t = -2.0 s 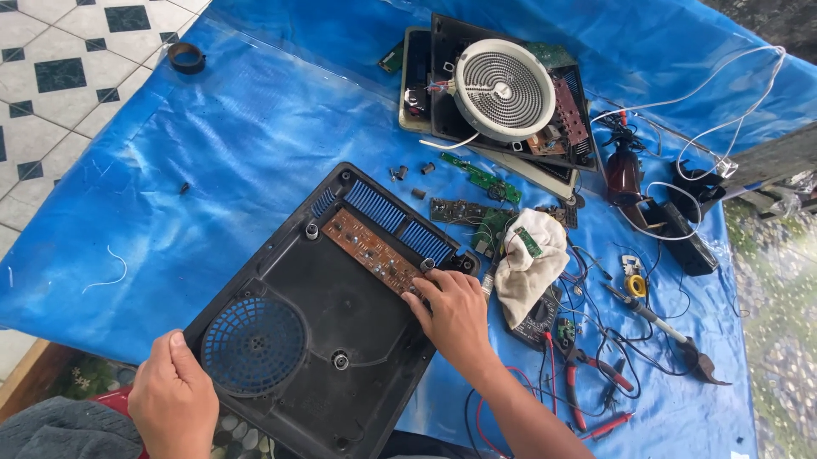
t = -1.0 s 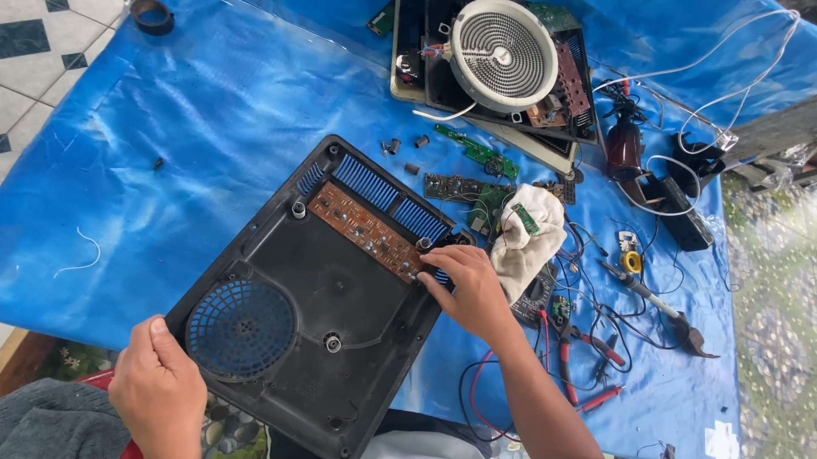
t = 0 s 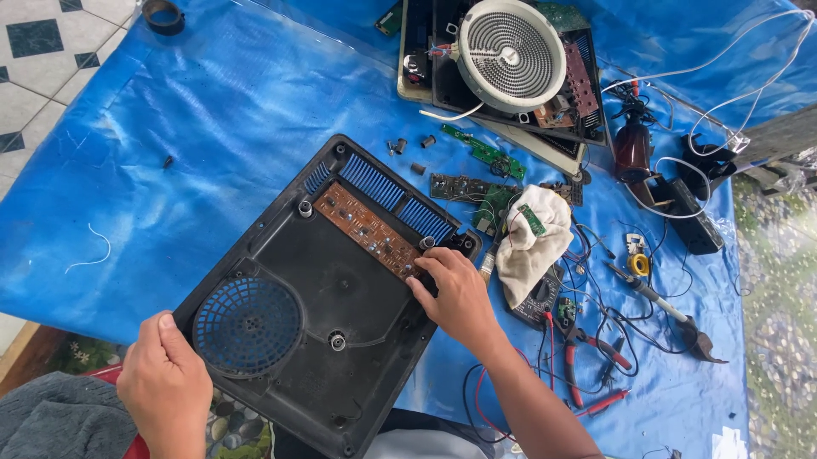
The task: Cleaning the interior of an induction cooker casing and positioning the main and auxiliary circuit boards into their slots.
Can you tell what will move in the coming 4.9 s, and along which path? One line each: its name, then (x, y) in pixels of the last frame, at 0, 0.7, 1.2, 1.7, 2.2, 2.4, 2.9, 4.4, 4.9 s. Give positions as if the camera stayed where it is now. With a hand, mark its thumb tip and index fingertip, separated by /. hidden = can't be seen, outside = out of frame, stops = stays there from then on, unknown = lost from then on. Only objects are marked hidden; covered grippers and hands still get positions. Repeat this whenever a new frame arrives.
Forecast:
long brown circuit board: (370, 231) (371, 231) (348, 275) (332, 277) (323, 278) (321, 277) (319, 277) (324, 282) (317, 278)
right hand: (409, 280)/(416, 260) (400, 282)/(413, 266) (400, 313)/(400, 305) (380, 320)/(382, 315) (371, 324)/(372, 319) (366, 324)/(367, 319) (369, 328)/(372, 291) (373, 333)/(366, 315) (364, 329)/(355, 308)

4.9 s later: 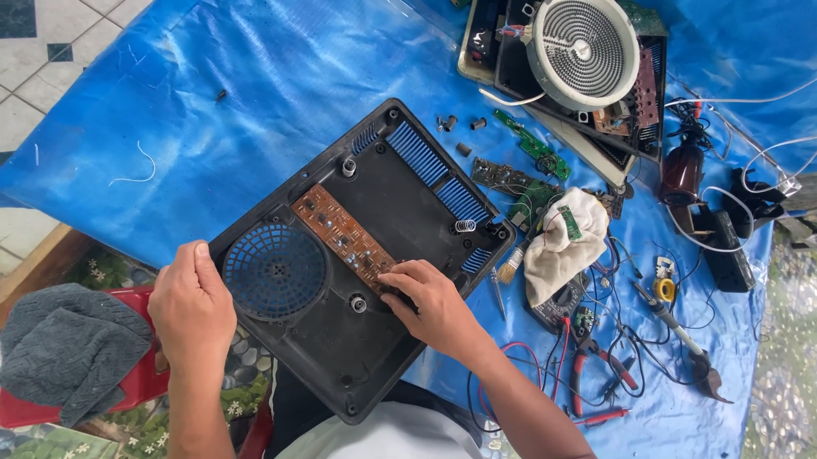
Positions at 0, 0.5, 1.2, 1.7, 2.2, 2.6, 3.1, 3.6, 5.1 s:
long brown circuit board: (347, 238) (346, 238) (347, 239) (349, 241) (359, 239) (360, 239) (361, 242) (375, 233) (402, 237)
left hand: (198, 253)/(208, 252) (199, 252)/(209, 252) (195, 249)/(208, 253) (192, 251)/(205, 255) (191, 250)/(204, 255) (192, 251)/(205, 257) (240, 243)/(228, 218) (388, 239)/(389, 217) (381, 256)/(384, 256)
right hand: (384, 298)/(379, 276) (379, 293)/(387, 263) (385, 294)/(391, 264) (393, 293)/(397, 268) (404, 293)/(422, 252) (397, 285)/(405, 257) (411, 256)/(409, 253) (426, 248)/(425, 247) (424, 244)/(419, 243)

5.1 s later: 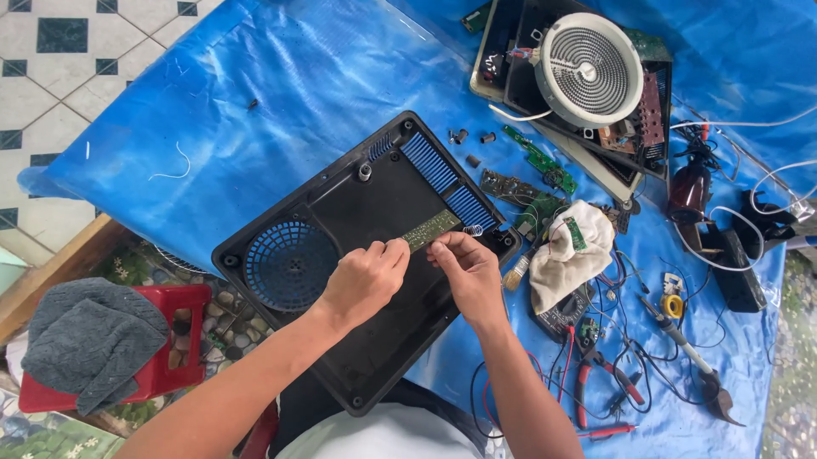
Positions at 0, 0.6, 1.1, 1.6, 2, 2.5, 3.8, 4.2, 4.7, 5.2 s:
long brown circuit board: (415, 238) (416, 239) (416, 234) (408, 228) (400, 221) (402, 222) (377, 230) (362, 244) stops
left hand: (394, 256)/(397, 256) (394, 250)/(400, 247) (395, 248)/(399, 246) (400, 247)/(396, 237) (393, 241)/(390, 230) (394, 238)/(390, 227) (315, 237)/(307, 226) (200, 236)/(158, 221) (230, 245)/(219, 231) (223, 252)/(219, 236)
right hand: (435, 245)/(431, 244) (433, 245)/(431, 247) (432, 242)/(428, 244) (432, 234)/(433, 232) (422, 220)/(422, 228) (412, 231)/(413, 236) (392, 237)/(386, 209) (388, 249)/(382, 224) (384, 255)/(374, 231) (381, 258)/(373, 233)

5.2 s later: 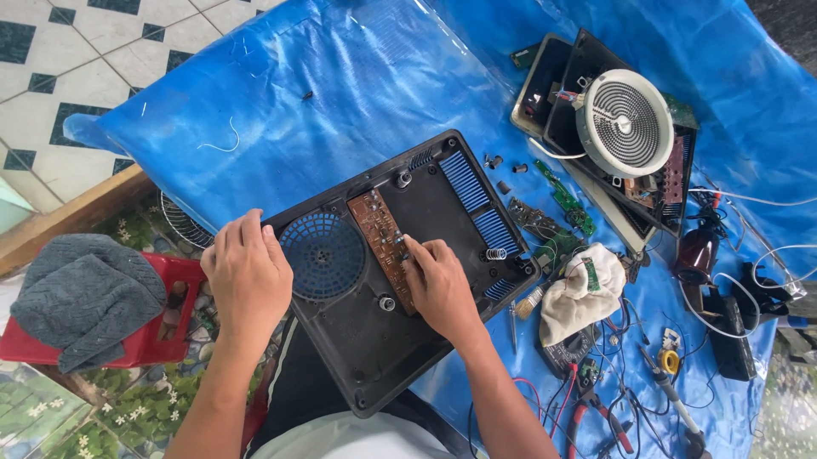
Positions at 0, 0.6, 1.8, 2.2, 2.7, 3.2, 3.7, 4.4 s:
square green circuit board: (557, 255) (557, 255) (557, 255) (557, 255) (557, 255) (557, 255) (560, 251) (581, 246)
right hand: (411, 263)/(407, 238) (379, 247)/(360, 227) (382, 255)/(362, 237) (397, 264)/(385, 235) (411, 290)/(409, 262) (441, 279)/(432, 260) (553, 256)/(577, 233) (599, 244)/(600, 235)

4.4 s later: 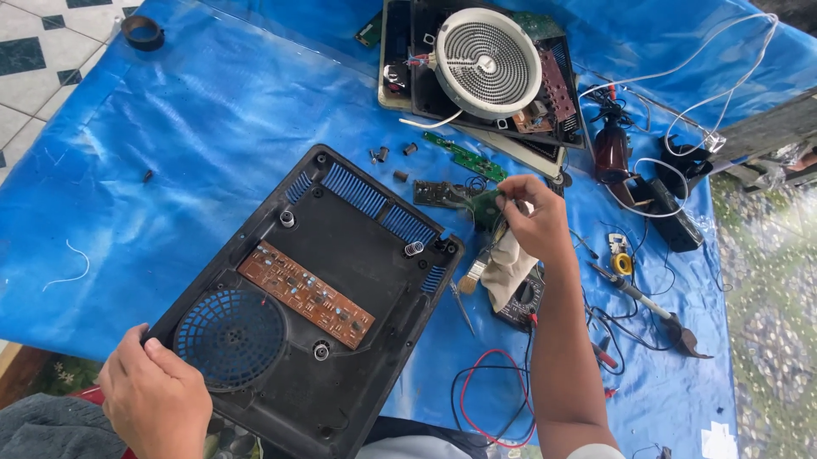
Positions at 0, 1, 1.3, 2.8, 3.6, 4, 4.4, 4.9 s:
black plastic cooker casing: (306, 307) (308, 308) (307, 307) (317, 300) (328, 308) (337, 309) stops
square green circuit board: (489, 208) (511, 205) (521, 187) (336, 388) (338, 411) (358, 413) stops
left hand: (148, 343)/(143, 329) (148, 341)/(143, 327) (148, 342)/(144, 328) (151, 343)/(148, 326) (170, 395)/(177, 387) (195, 417)/(200, 409) stops
right hand: (502, 201)/(499, 192) (511, 200)/(521, 184) (540, 193)/(550, 183) (362, 373)/(367, 355) (344, 401)/(360, 393) (350, 389)/(365, 378) (350, 393)/(353, 381) (350, 390)/(353, 379)

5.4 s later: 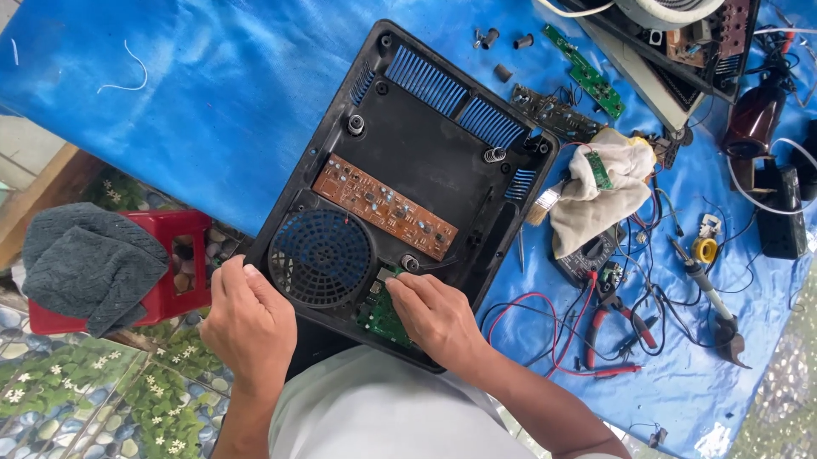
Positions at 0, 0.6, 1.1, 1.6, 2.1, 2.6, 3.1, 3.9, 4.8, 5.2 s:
left hand: (244, 269)/(243, 261) (244, 268)/(243, 260) (244, 268)/(245, 263) (245, 268)/(245, 262) (244, 268)/(245, 261) (245, 268)/(245, 262) (247, 270)/(245, 264) (247, 265)/(244, 253) (257, 261)/(254, 248) (251, 250)/(250, 236)
right hand: (394, 293)/(392, 282) (388, 292)/(392, 278) (389, 288)/(394, 276) (389, 288)/(391, 273) (383, 286)/(392, 281) (386, 297)/(364, 279) (380, 305)/(362, 290) (430, 349)/(438, 303) (408, 365)/(422, 305) (418, 364)/(429, 333)

